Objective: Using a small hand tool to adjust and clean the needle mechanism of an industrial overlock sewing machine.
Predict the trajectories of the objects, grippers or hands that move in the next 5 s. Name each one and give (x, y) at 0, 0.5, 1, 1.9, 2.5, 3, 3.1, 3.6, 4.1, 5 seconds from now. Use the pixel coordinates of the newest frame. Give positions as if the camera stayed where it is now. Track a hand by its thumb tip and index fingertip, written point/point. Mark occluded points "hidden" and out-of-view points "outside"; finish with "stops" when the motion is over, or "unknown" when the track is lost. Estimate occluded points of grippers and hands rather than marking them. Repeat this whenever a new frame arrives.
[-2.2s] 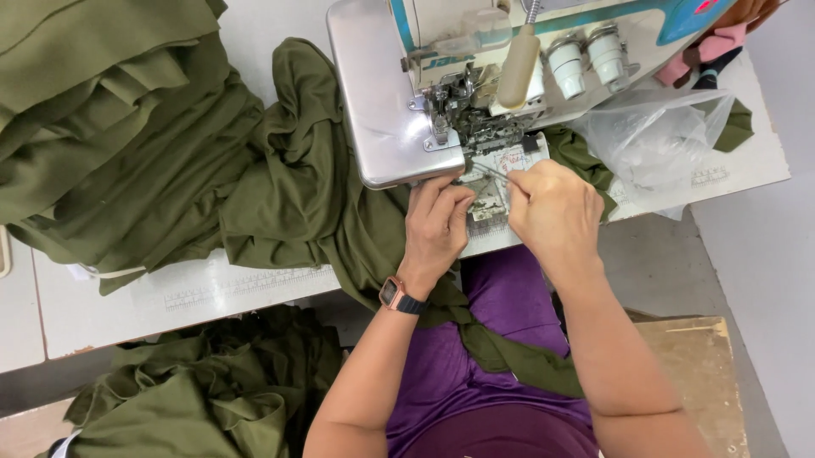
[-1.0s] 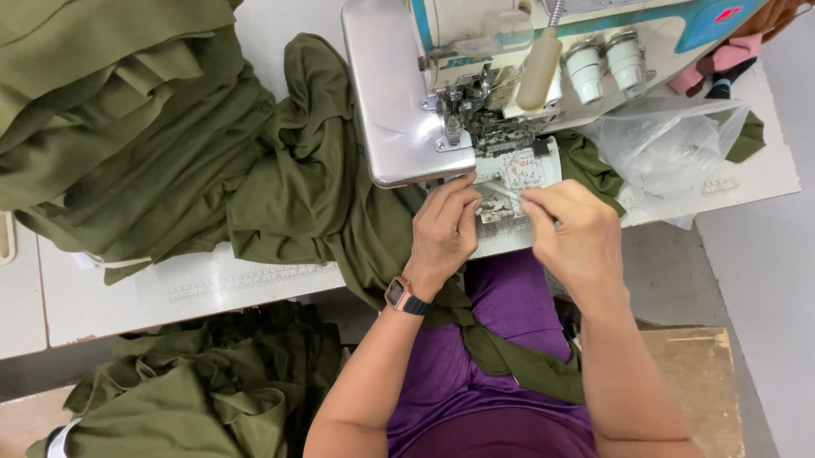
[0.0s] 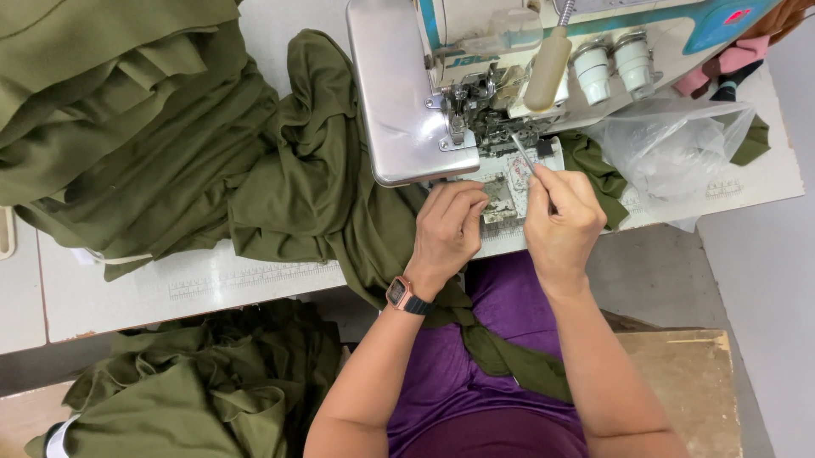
metal tweezers: (530, 163) (530, 161) (532, 161) (516, 162) (505, 161) (506, 169) (520, 181) (529, 208) (570, 224) (548, 225)
right hand: (537, 176)/(535, 166) (540, 173)/(536, 166) (538, 174)/(537, 163) (522, 172)/(521, 161) (514, 170)/(510, 162) (514, 178)/(509, 172) (530, 191)/(523, 184) (523, 217)/(534, 194) (541, 206)/(548, 202) (533, 213)/(536, 205)

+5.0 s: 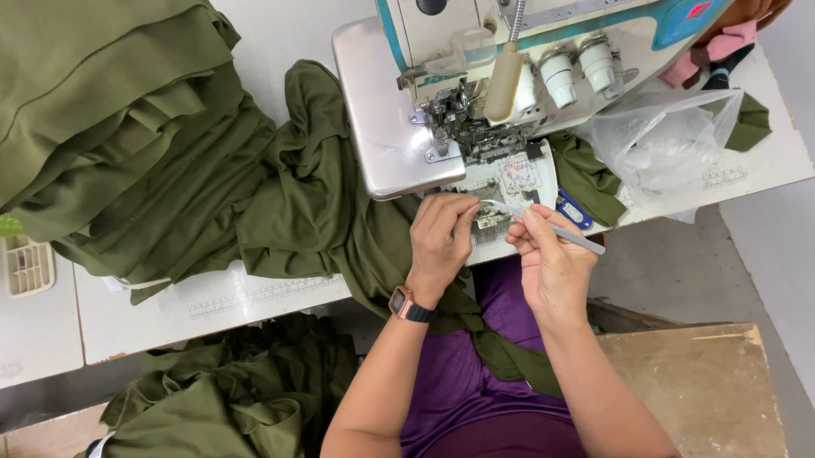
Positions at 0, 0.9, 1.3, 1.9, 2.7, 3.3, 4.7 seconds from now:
metal tweezers: (545, 225) (553, 216) (555, 218) (563, 190) (550, 186) (565, 171) (550, 176)
left hand: (476, 201)/(479, 203) (482, 203)/(468, 185) (473, 199)/(472, 196) (455, 196)/(462, 189) stops
right hand: (528, 215)/(531, 207) (534, 203)/(539, 196) (531, 207)/(535, 199) (551, 175)/(555, 167) (540, 174)/(544, 168) (556, 153)/(561, 151) (537, 160)/(545, 152)

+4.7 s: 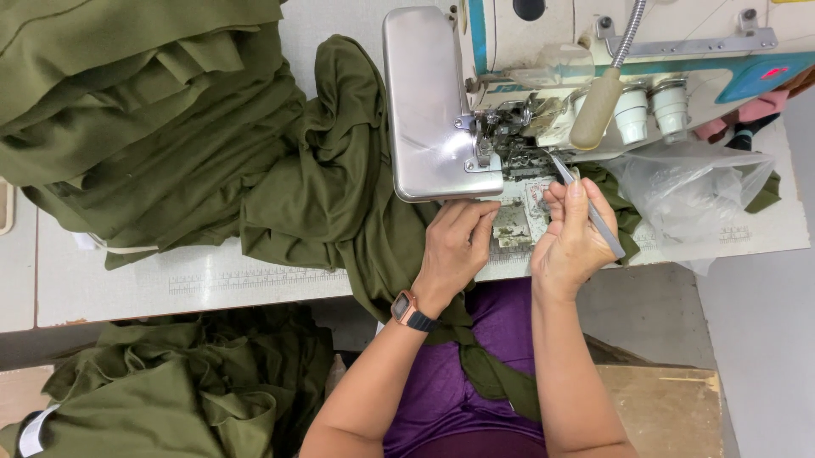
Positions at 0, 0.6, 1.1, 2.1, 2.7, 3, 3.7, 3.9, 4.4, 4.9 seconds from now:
metal tweezers: (587, 206) (581, 205) (575, 206) (573, 211) (590, 214) (558, 237) (581, 214) (594, 217) (576, 212) (555, 242)
right hand: (578, 188)/(586, 182) (571, 188)/(578, 182) (557, 184)/(566, 180) (541, 179)/(548, 175) (562, 185)/(566, 180) (523, 221)/(532, 217) (552, 181)/(557, 176) (566, 191)/(571, 188) (551, 185)/(556, 182) (518, 226)/(525, 224)

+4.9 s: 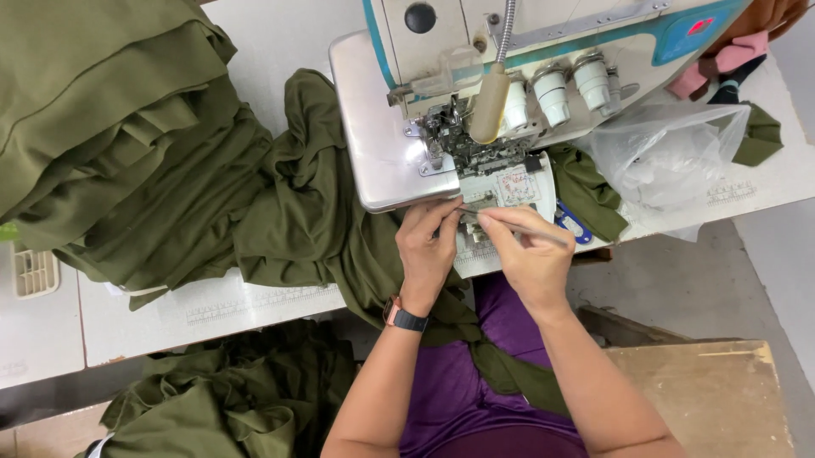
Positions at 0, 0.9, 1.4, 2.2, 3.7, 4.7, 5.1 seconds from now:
metal tweezers: (513, 226) (520, 237) (553, 191) (546, 190) (566, 202) (508, 208) (509, 205)
right hand: (476, 216)/(480, 213) (481, 225)/(490, 221) (522, 170)/(531, 165) (509, 168)/(520, 163) (527, 187)/(543, 192) (490, 184)/(488, 190) (484, 184)/(487, 189)

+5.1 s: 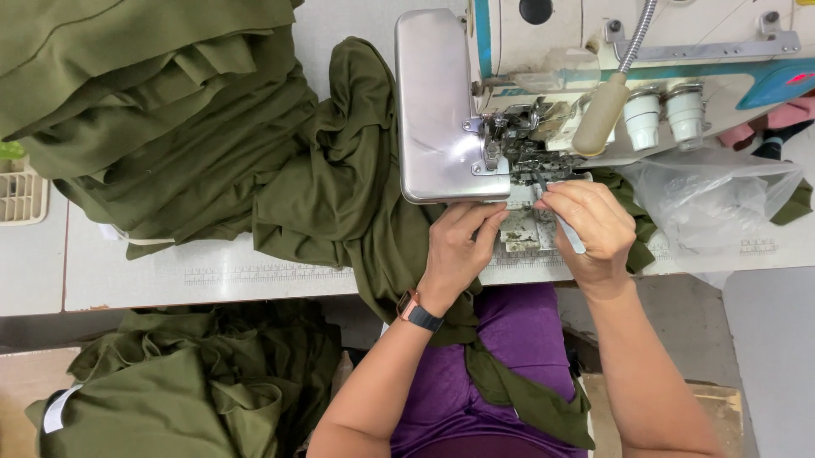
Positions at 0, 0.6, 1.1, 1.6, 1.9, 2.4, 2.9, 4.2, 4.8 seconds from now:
metal tweezers: (560, 218) (575, 222) (586, 220) (580, 208) (560, 210) (554, 210) (555, 209) (599, 202) (571, 203)
left hand: (503, 211)/(506, 204) (510, 205)/(507, 200) (526, 193)/(519, 181) (503, 189)/(500, 213) stops
right hand: (539, 192)/(539, 198) (554, 198)/(552, 211) (558, 199)/(564, 212) (555, 183)/(558, 194) (544, 186)/(544, 191) (537, 187)/(536, 192) (534, 186)/(536, 189) (563, 179)/(569, 192) (541, 174)/(548, 186)

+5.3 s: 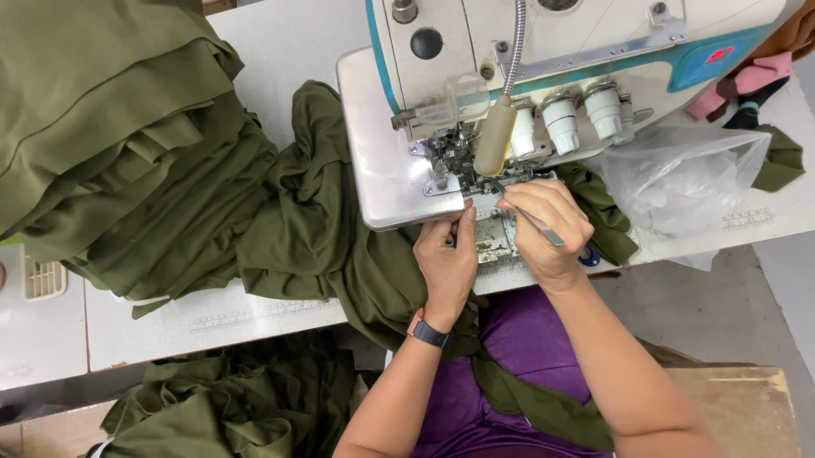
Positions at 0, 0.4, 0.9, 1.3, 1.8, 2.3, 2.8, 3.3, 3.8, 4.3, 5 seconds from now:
metal tweezers: (527, 214) (528, 213) (526, 217) (527, 217) (541, 213) (555, 193) (553, 192) (551, 200) (544, 215) (526, 226) (522, 230)
left hand: (471, 207)/(471, 233) (471, 207)/(473, 227) (472, 209)/(473, 214) (468, 209)/(471, 205) (469, 208)/(473, 209) (469, 212)/(468, 202) (473, 208)/(475, 215) (476, 210)/(474, 205) stops
right hand: (496, 188)/(500, 200) (499, 187)/(501, 198) (497, 190)/(501, 200) (499, 191)/(502, 201) (505, 189)/(509, 198) (520, 183)/(526, 188) (518, 183)/(523, 187) (516, 183)/(524, 187) (512, 190)/(516, 199) (506, 196)/(506, 204) (506, 200)/(502, 207)

